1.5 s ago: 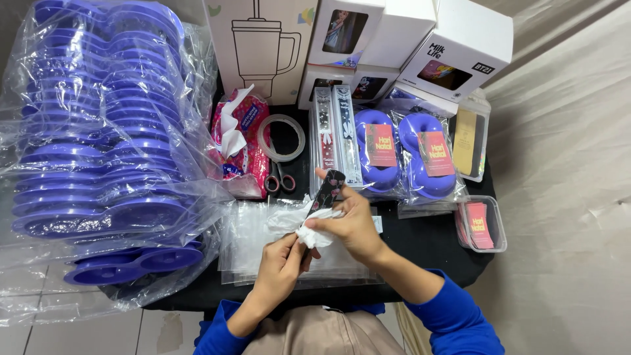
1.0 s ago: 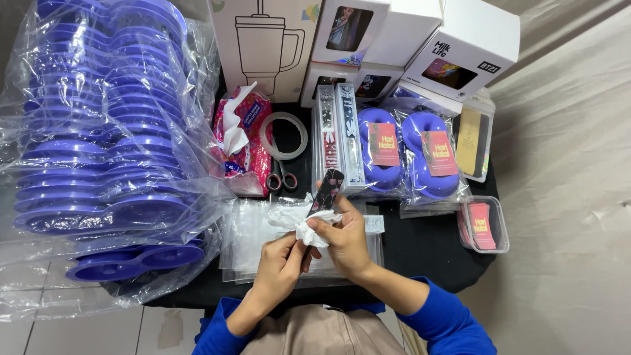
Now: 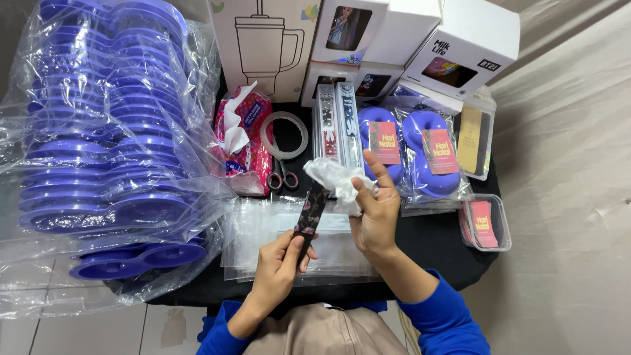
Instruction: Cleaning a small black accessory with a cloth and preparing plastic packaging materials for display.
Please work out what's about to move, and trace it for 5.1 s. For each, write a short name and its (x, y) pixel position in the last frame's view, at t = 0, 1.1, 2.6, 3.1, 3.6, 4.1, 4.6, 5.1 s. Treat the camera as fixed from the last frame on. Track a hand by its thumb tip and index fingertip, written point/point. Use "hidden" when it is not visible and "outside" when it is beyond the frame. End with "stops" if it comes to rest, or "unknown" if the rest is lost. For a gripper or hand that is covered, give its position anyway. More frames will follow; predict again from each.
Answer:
black floral folding comb with mirror: (310, 219) (309, 210) (326, 229) (328, 233) (323, 232) stops
crumpled white tissue: (340, 183) (325, 219) (339, 192) (342, 197) (337, 200) stops
left hand: (301, 238)/(317, 240) (301, 236)/(314, 252) (314, 244)/(324, 263) (316, 248)/(326, 266) (308, 246)/(324, 266) (302, 237)/(319, 249) (303, 238)/(322, 245) (303, 237)/(324, 245)
right hand: (354, 180)/(367, 153) (321, 231)/(323, 189) (338, 193)/(356, 151) (339, 204)/(354, 158) (336, 206)/(347, 163) (326, 205)/(338, 158) (329, 203)/(339, 163) (330, 208)/(340, 167)

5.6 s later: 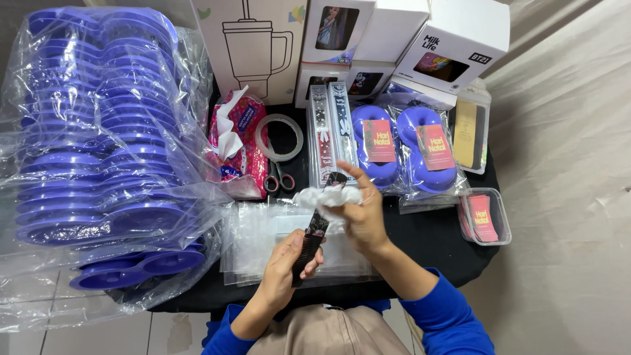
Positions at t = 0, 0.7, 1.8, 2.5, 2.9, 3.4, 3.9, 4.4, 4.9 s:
black floral folding comb with mirror: (317, 227) (308, 229) (305, 219) (309, 220) (312, 223) (294, 211) (279, 199) (302, 201) (288, 172)
crumpled white tissue: (328, 198) (313, 212) (320, 187) (363, 162) (330, 168) (323, 179) (294, 230) (337, 249) (408, 221)
left hand: (301, 236)/(322, 242) (298, 231)/(311, 238) (308, 236)/(306, 221) (315, 247)/(308, 211) (304, 239)/(329, 227) (278, 225)/(314, 211) (272, 213)/(303, 197) (308, 229)/(304, 206) (285, 194)/(276, 170)
right hand: (322, 205)/(337, 163) (307, 222)/(315, 183) (329, 204)/(319, 195) (378, 185)/(364, 161) (355, 192)/(332, 177) (352, 211)/(327, 192) (292, 259)/(283, 238) (320, 256)/(326, 240) (399, 230)/(400, 218)

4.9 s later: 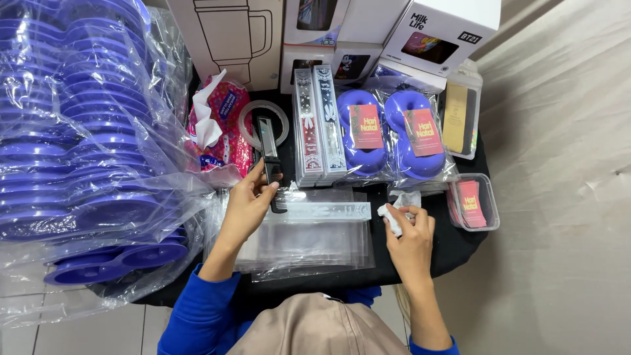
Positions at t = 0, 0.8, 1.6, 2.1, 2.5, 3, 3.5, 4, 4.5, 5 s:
crumpled white tissue: (394, 213) (386, 230) stops
long clear box with white bow print: (319, 211) (324, 219) (294, 200) (290, 194) (301, 225) (303, 233) (307, 216) (306, 255) (301, 282) (296, 287)
left hand: (271, 186)/(261, 162) (269, 175)/(271, 176) (248, 186)/(232, 166) (235, 185)/(213, 176) (282, 213)/(286, 207) (290, 229)/(320, 240) (296, 210)/(326, 215) (299, 191)/(313, 174) (296, 210)/(302, 190) (289, 212)/(297, 196)
right hand: (387, 221)/(389, 208) (348, 229)/(354, 212) (335, 235)/(351, 211) (355, 221)/(366, 205) (340, 224)/(345, 208) (336, 233)/(318, 233) (321, 189)/(313, 195) (324, 169)/(314, 176) (304, 197)/(295, 195) (296, 201)/(283, 197)

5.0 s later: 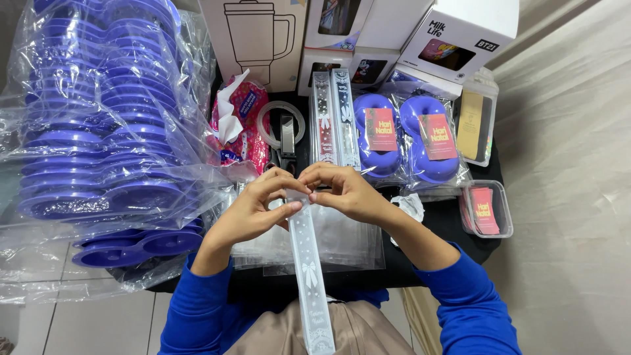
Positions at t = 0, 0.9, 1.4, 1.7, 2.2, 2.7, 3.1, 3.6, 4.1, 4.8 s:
black floral folding comb with mirror: (288, 154) (288, 154) (287, 157) (286, 154) (321, 148) (337, 143) (332, 147) (302, 188) (303, 218) (305, 261)
long clear box with white bow print: (309, 272) (293, 269) (294, 273) (295, 271) (299, 271) (304, 272) stops
left hand: (303, 205)/(310, 191) (278, 211)/(274, 202) (283, 214)/(271, 211) (281, 211)/(271, 201) (286, 211)/(280, 195) (297, 208)/(294, 192) (306, 210)/(306, 193) (307, 208)/(307, 193) (305, 206)/(305, 193) (294, 200)/(300, 186)
right hand: (309, 196)/(297, 191) (283, 208)/(283, 197) (285, 191)/(291, 174) (293, 189)/(292, 172) (336, 139)/(336, 132) (364, 88)/(369, 88) (345, 91)/(345, 87) (287, 133)/(276, 123) (301, 177)/(302, 153) (302, 200)/(299, 204)

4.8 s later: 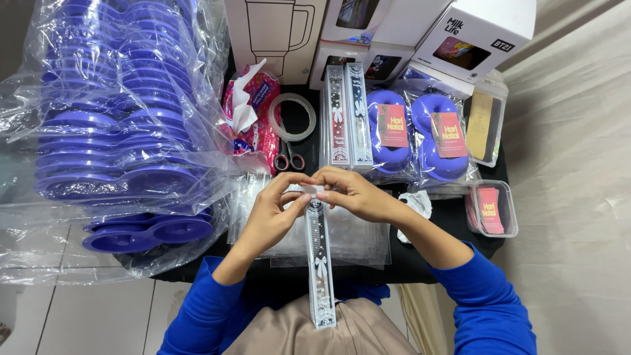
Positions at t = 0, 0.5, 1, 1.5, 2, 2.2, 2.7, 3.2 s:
black floral folding comb with mirror: (318, 252) (317, 257) (320, 257) (318, 259) (319, 260) (318, 260) (306, 249) (312, 188)
long clear box with white bow print: (319, 261) (318, 263) (320, 263) (318, 265) (319, 266) (318, 265) (308, 253) (312, 188)
left hand: (308, 192)/(314, 178) (305, 198)/(301, 188) (310, 203)/(309, 194) (306, 199)/(310, 204) (313, 208)/(308, 197) (309, 204)/(309, 196) (289, 194)/(287, 192) (288, 213)/(285, 185)
right hand: (316, 193)/(312, 196) (316, 198)/(311, 188) (324, 197)/(318, 195) (315, 200)/(316, 191) (322, 201)/(320, 189) (322, 197)/(317, 191) (303, 273)/(308, 203) (310, 209)/(308, 181)

